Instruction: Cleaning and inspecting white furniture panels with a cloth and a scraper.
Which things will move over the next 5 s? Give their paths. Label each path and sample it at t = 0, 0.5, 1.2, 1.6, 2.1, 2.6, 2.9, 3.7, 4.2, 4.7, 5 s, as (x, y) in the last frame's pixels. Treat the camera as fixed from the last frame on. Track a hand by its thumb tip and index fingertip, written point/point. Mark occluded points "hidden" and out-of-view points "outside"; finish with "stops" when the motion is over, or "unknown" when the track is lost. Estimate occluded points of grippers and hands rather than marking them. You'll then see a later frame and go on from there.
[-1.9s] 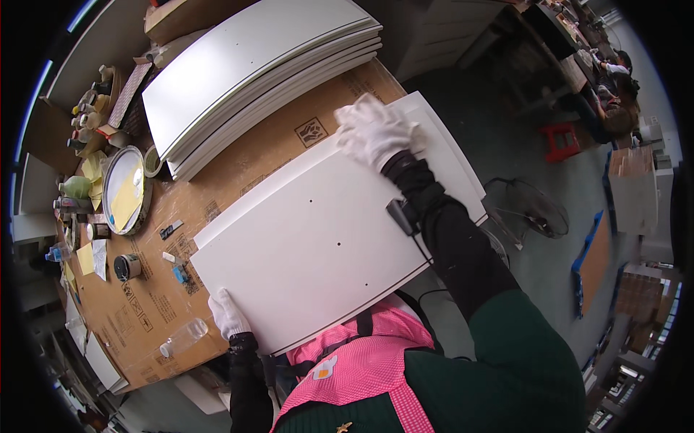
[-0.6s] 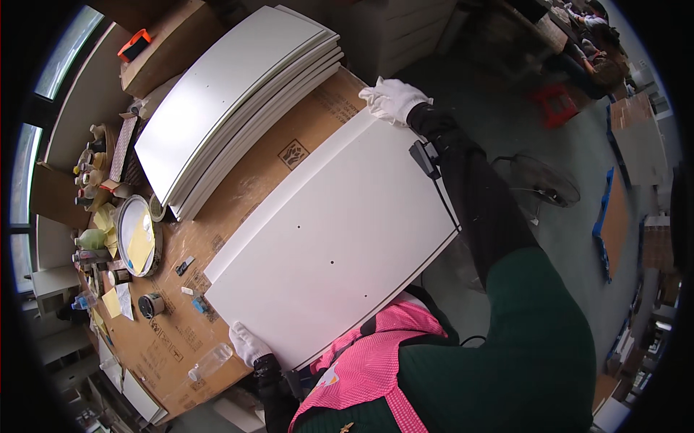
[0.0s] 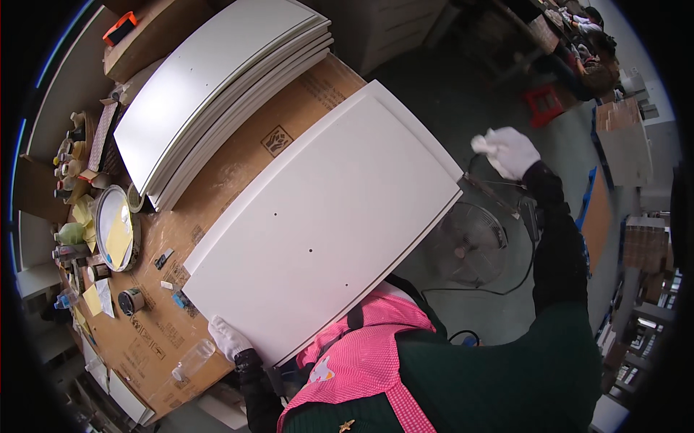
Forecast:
white cloth: (483, 144) (404, 107) (284, 230) (394, 111) (470, 142) (259, 193) (194, 268) (206, 257) (340, 281) (325, 159) (236, 310)
left hand: (214, 319)/(216, 316) (216, 313)/(217, 311) (215, 316)/(218, 313) (215, 319)/(217, 316) (214, 318)/(218, 314) (220, 315)/(224, 310) (218, 309)/(224, 301) (207, 332)/(215, 308) (213, 356)/(230, 338) (214, 341)/(231, 324) (199, 331)/(203, 321)
right hand: (491, 156)/(487, 147) (407, 116)/(409, 115) (298, 246)/(279, 245) (400, 124)/(399, 105) (481, 141)/(480, 129) (260, 194)/(257, 192) (196, 277)/(192, 273) (214, 265)/(199, 258) (358, 289)/(339, 292) (323, 154)/(312, 140) (240, 332)/(235, 326)

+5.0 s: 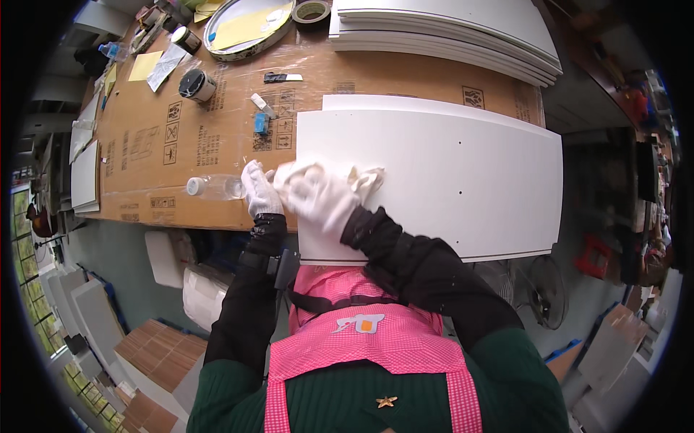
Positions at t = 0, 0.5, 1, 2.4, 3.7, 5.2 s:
white cloth: (320, 179) (558, 214) (406, 202) (347, 166) stops
black-handled scraper blade: (282, 78) (280, 79) (277, 59) (389, 119) stops
left hand: (249, 166)/(256, 162) (269, 82)/(260, 81) (277, 65)/(271, 65) (394, 202)/(396, 172) stops
right hand: (303, 201)/(300, 192) (564, 204)/(561, 209) (420, 222)/(411, 206) (393, 126)/(396, 113) (392, 129)/(389, 114) (392, 129)/(389, 114)

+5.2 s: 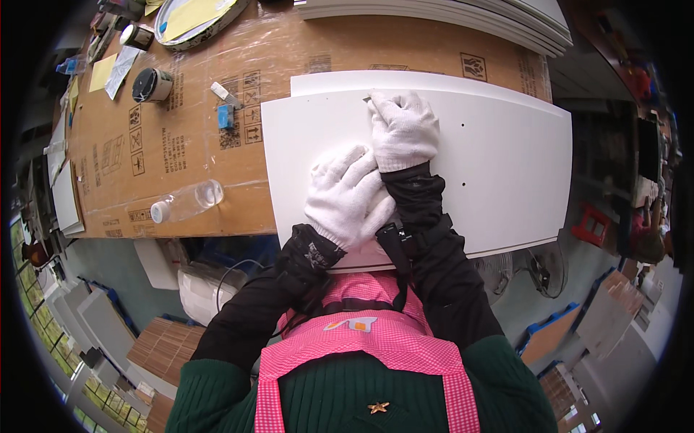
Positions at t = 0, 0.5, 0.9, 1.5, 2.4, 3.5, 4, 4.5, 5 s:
white cloth: (327, 160) (327, 160) (327, 160) (393, 200) (441, 117) (563, 145) (492, 235) (262, 220) (280, 172)
black-handled scraper blade: (369, 99) (373, 98) (372, 99) (522, 169) (555, 244) (547, 280) (565, 222) (305, 47) (259, 66)
small blue block tool: (226, 116) (226, 116) (226, 116) (226, 116) (226, 116) (226, 116) (226, 116) (226, 116) (204, 107)
right hand: (379, 109)/(374, 92) (380, 111)/(377, 93) (379, 110)/(374, 93) (516, 165)/(519, 156) (574, 244)/(574, 237) (565, 281)/(563, 275) (582, 215)/(579, 203) (303, 57)/(296, 39) (219, 102)/(208, 98)

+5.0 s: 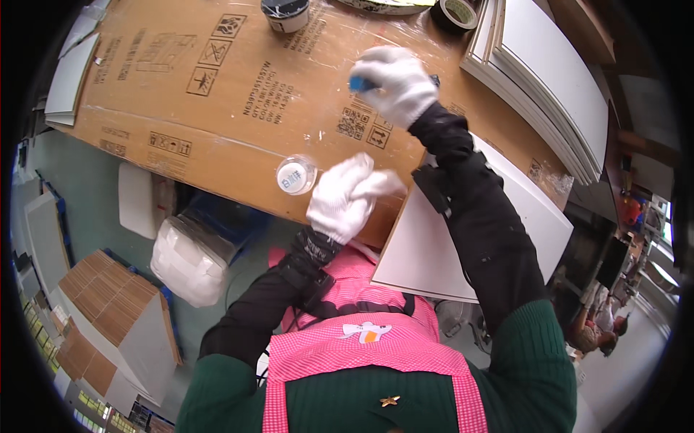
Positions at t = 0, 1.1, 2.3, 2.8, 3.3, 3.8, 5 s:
white cloth: (380, 184) (361, 153) stops
small blue block tool: (360, 83) (462, 130) (436, 138) (382, 276) (363, 310) (375, 301) (458, 312)
left hand: (372, 189)/(382, 176) (398, 261)/(389, 241) (356, 212)/(364, 236) (353, 203)/(363, 229) (356, 202)/(363, 226) (365, 188)/(357, 182) (337, 170)/(336, 161)
right hand: (374, 89)/(366, 77) (454, 136)/(471, 118) (434, 149)/(435, 122) (391, 278)/(384, 260) (373, 310)/(368, 297) (375, 298)/(380, 294) (451, 307)/(461, 306)

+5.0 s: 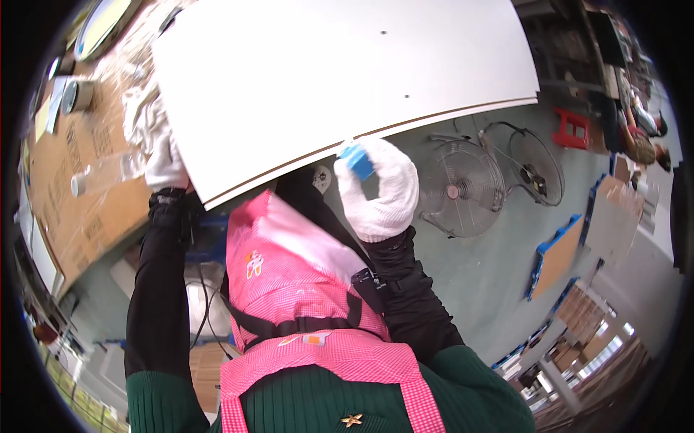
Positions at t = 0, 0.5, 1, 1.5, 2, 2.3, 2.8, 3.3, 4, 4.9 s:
small blue block tool: (357, 161) (409, 137) (536, 119) (540, 119) (542, 119) (540, 115) (552, 113) (544, 110) outside outside
left hand: (174, 138)/(173, 132) (166, 147)/(161, 139) unknown
right hand: (349, 162)/(363, 149) (408, 134)/(416, 127) (528, 110)/(541, 115) (535, 112)/(547, 116) (538, 113)/(546, 115) (534, 119)/(553, 103) (546, 111)/(553, 104) (542, 114)/(547, 102) outside outside

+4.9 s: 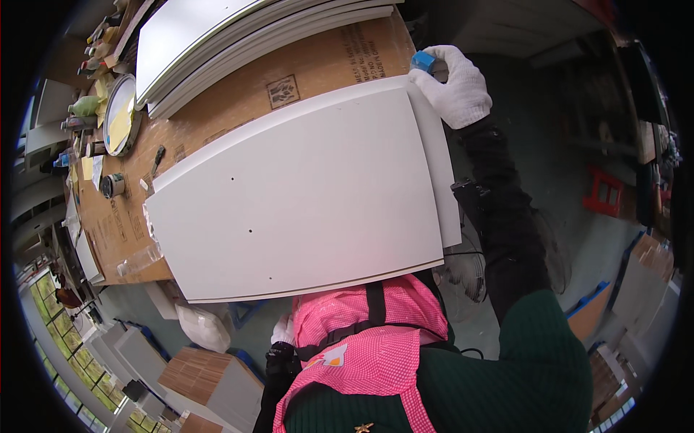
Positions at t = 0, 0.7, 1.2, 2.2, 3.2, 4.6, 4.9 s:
small blue block tool: (423, 63) (375, 77) (360, 82) (436, 104) (398, 74) (313, 103) (197, 165)
left hand: (291, 315)/(291, 313) (293, 313)/(295, 310) (295, 310)/(296, 307) (303, 307)/(303, 305) (269, 299)/(276, 294) (264, 298)/(266, 297) (263, 300)/(265, 299)
right hand: (412, 72)/(425, 57) (373, 87)/(385, 68) (363, 91)/(377, 71) (427, 115)/(440, 103) (383, 84)/(404, 73) (298, 116)/(318, 100) (199, 172)/(202, 154)

